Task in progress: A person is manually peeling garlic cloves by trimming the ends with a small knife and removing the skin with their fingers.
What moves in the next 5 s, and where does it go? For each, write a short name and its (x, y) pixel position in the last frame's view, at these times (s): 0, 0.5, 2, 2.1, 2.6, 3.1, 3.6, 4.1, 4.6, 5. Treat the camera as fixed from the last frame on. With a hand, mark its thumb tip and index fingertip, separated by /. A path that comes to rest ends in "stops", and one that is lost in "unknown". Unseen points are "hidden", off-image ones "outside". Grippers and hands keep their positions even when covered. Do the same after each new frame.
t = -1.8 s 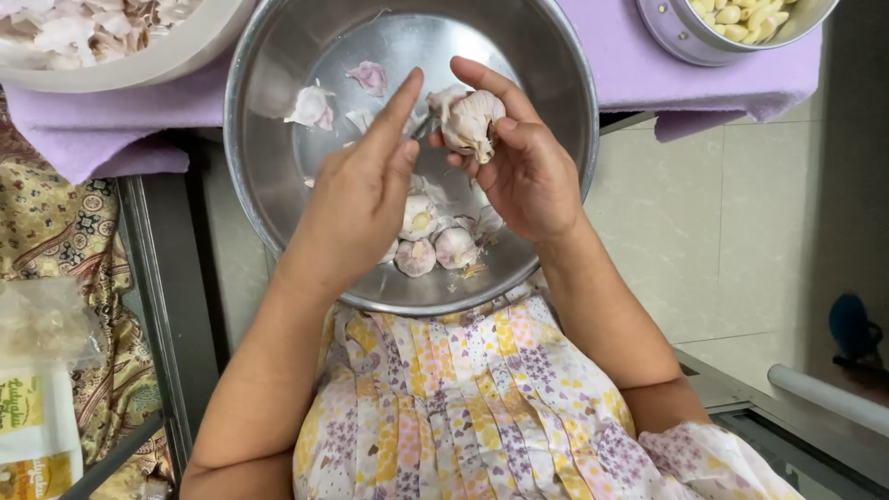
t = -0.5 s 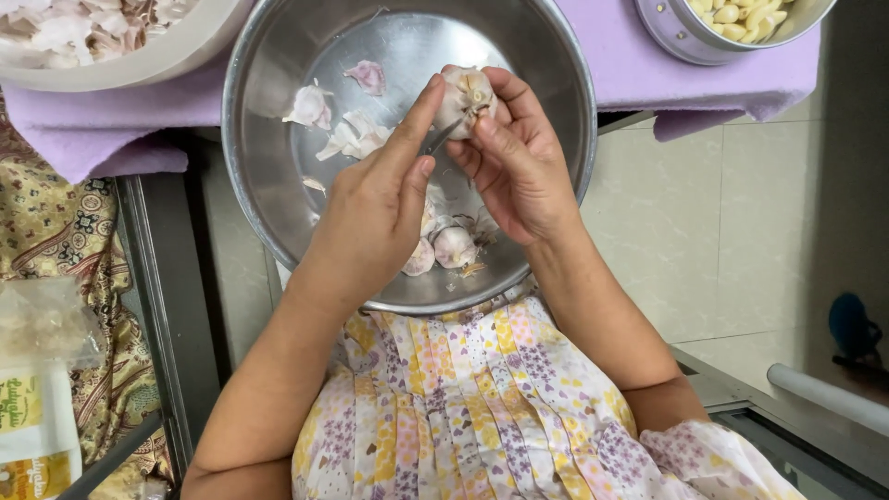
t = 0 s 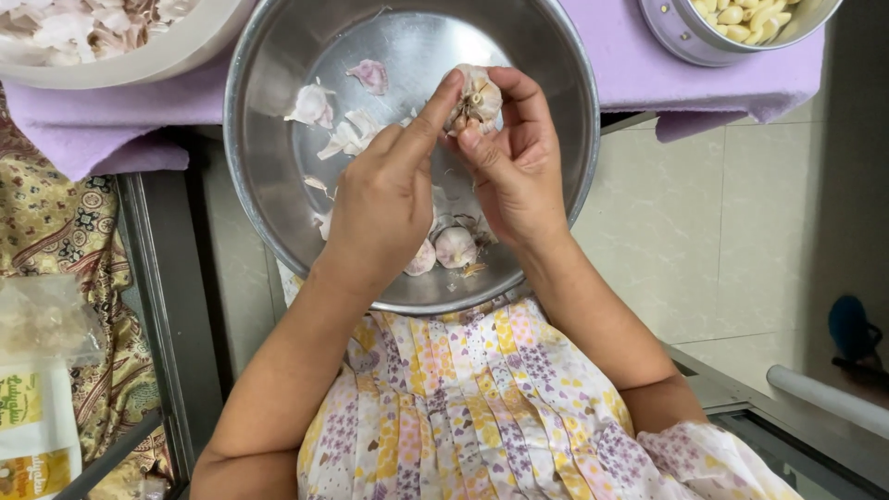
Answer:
small knife with green handle: (419, 162) (403, 194) (391, 167) (391, 164) (381, 168) (382, 137) (371, 102) (338, 123) (403, 148) (426, 154)
garlic bulb: (474, 100) (464, 106) (456, 133) (455, 133) (473, 140) (445, 143) (463, 154) (481, 106) (457, 119) (454, 131)
left hand: (414, 159)/(452, 86) (424, 126)/(430, 72) (417, 137)/(429, 145) (415, 131)/(424, 141) (397, 127)/(418, 126) (405, 101)/(421, 124) (390, 81)/(382, 88) (382, 74)/(371, 108) (455, 152)/(441, 93) (442, 157)/(454, 100)
right hand: (465, 135)/(493, 78) (471, 141)/(489, 85) (464, 171)/(471, 92) (469, 166)/(467, 88) (504, 133)/(477, 123) (471, 160)/(448, 98) (491, 130)/(436, 93) (492, 121)/(489, 66) (477, 139)/(477, 92) (463, 141)/(458, 111)

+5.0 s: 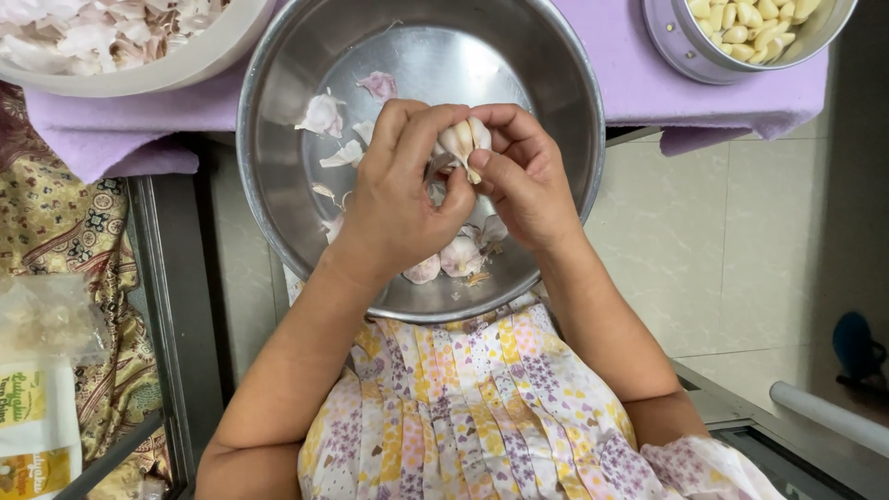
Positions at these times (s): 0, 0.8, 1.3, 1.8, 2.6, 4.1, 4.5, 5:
small knife with green handle: (436, 164) (421, 167) (409, 171) (396, 161) (374, 145) (392, 149) (370, 124) (407, 124)
garlic bulb: (464, 142) (464, 135) (461, 138) (441, 146) (459, 127) (443, 139) (471, 112) (446, 119)
cluster of garlic cloves: hidden hidden hidden (420, 119) (399, 115) (434, 181) stops
left hand: (451, 167)/(465, 112) (455, 150)/(460, 107) (448, 163)/(460, 121) (411, 115)/(438, 106) (403, 126)/(411, 94) (410, 109)/(434, 112) (383, 103)/(391, 77) (448, 141)/(441, 97)
right hand: (472, 152)/(468, 123) (466, 143)/(463, 121) (462, 156)/(459, 131) (453, 159)/(441, 131) (473, 133)/(467, 97) (463, 142)/(453, 123) (490, 110)/(475, 93) (467, 126)/(457, 107)

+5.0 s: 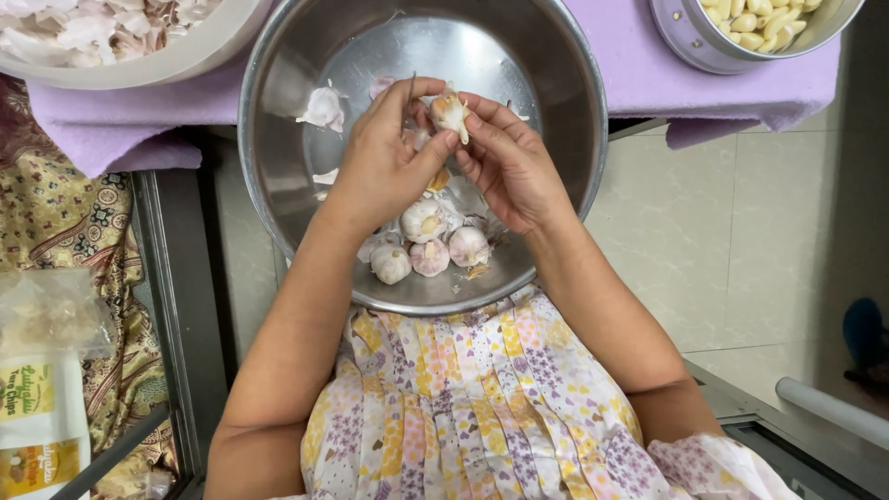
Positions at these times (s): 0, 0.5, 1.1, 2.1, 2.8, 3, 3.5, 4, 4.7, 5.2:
small knife with green handle: (408, 118) (423, 136) (436, 140) (449, 155) (406, 125) (412, 125) (408, 133) (426, 136) (422, 137) (433, 144)
garlic bulb: (447, 112) (442, 135) (453, 138) (470, 146) (469, 127) (459, 121) (446, 122) (432, 136) (450, 129) (454, 141)
left hand: (449, 135)/(442, 90) (436, 154)/(447, 115) (460, 147)/(457, 117) (459, 162)/(467, 127) (416, 118)/(428, 110) (429, 130)/(439, 88) (436, 138)/(442, 98) (428, 154)/(439, 118) (433, 148)/(440, 112) (433, 158)/(441, 125)
right hand: (468, 120)/(459, 100) (459, 131)/(451, 114) (468, 130)/(454, 120) (484, 104)/(461, 138) (491, 109)/(467, 113) (478, 113)/(460, 97) (458, 128)/(449, 98) (439, 144)/(433, 111) (452, 138)/(456, 114) (446, 149)/(459, 133)

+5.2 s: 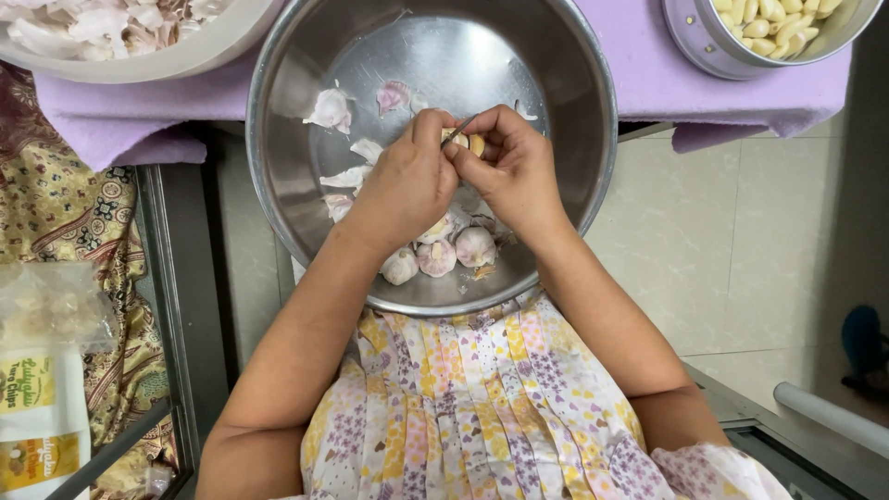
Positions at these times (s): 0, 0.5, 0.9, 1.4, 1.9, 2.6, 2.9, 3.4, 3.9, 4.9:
small knife with green handle: (442, 144) (409, 139) (400, 152) (391, 143) (404, 131) (436, 153) (439, 144) (452, 141) (399, 141) (416, 126)
garlic bulb: (463, 142) (456, 136) (463, 128) (486, 111) (459, 127) (455, 131) (458, 135) (464, 140) (462, 142) (463, 134)
left hand: (441, 159)/(450, 126) (428, 130)/(446, 114) (428, 118)/(449, 112) (419, 103)/(436, 93) (442, 118)/(447, 96) (453, 150)/(460, 97) (453, 153)/(459, 98) (455, 144)/(461, 113) (412, 110)/(430, 112) (442, 119)/(432, 125)
right hand: (453, 150)/(467, 134) (469, 133)/(467, 116) (478, 126)/(466, 106) (501, 114)/(499, 98) (474, 124)/(469, 106) (472, 128)/(469, 120) (473, 128)/(468, 122) (466, 147)/(458, 140) (465, 139)/(457, 125) (452, 141)/(456, 111)

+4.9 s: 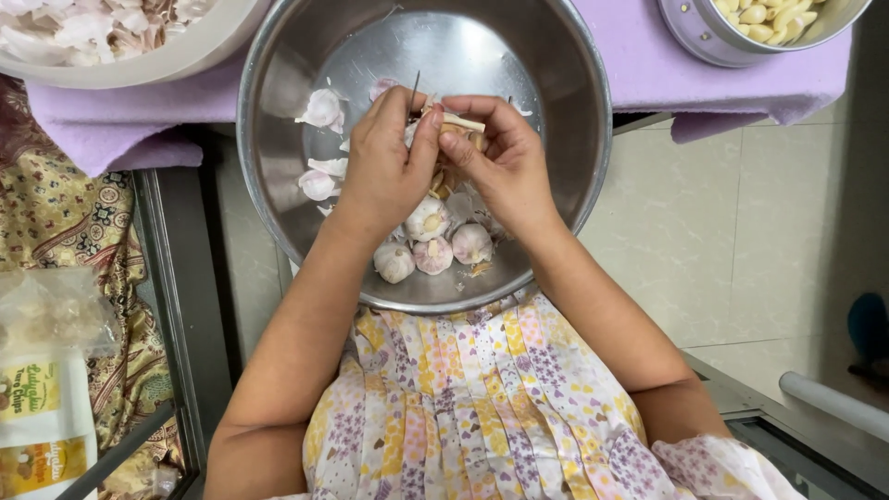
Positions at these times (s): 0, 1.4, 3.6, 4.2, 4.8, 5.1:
small knife with green handle: (408, 122) hidden hidden (371, 124) (420, 119) (434, 123)
left hand: (435, 114)/(425, 120) (208, 48)/(171, 37) (167, 6)/(214, 19) (372, 68)/(376, 33) (425, 124)/(438, 83) (446, 131)/(455, 75)
right hand: (446, 137)/(449, 106) (467, 171)/(458, 131) (336, 26)/(362, 3) (423, 169)/(413, 160) (453, 109)/(461, 84) (471, 109)/(478, 79)

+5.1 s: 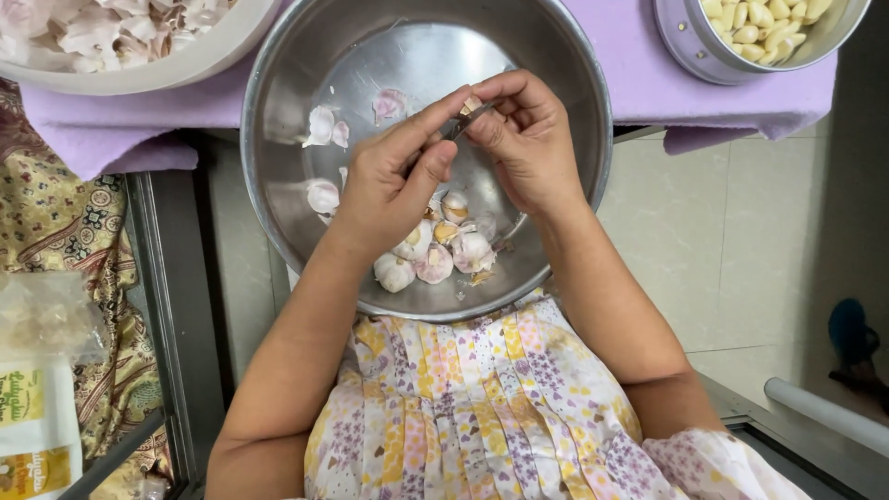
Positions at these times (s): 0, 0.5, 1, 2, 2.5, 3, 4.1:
small knife with green handle: (439, 139) (441, 139) (441, 131) (392, 98) (455, 139) (452, 139) (437, 118)
single garlic clove: (472, 110) (471, 111) (470, 111) (466, 124) (483, 93) (482, 91) (478, 106)
left hand: (450, 147)/(461, 93) (451, 143)/(462, 95) (443, 136)/(460, 94) (400, 102)/(396, 52) (462, 143)/(474, 95) (460, 144)/(474, 101) (442, 125)/(454, 86)
right hand: (474, 125)/(481, 95) (469, 123)/(479, 103) (467, 126)/(484, 106) (470, 134)/(469, 91) (491, 106)/(489, 66) (491, 110)/(486, 69) (474, 123)/(479, 90)

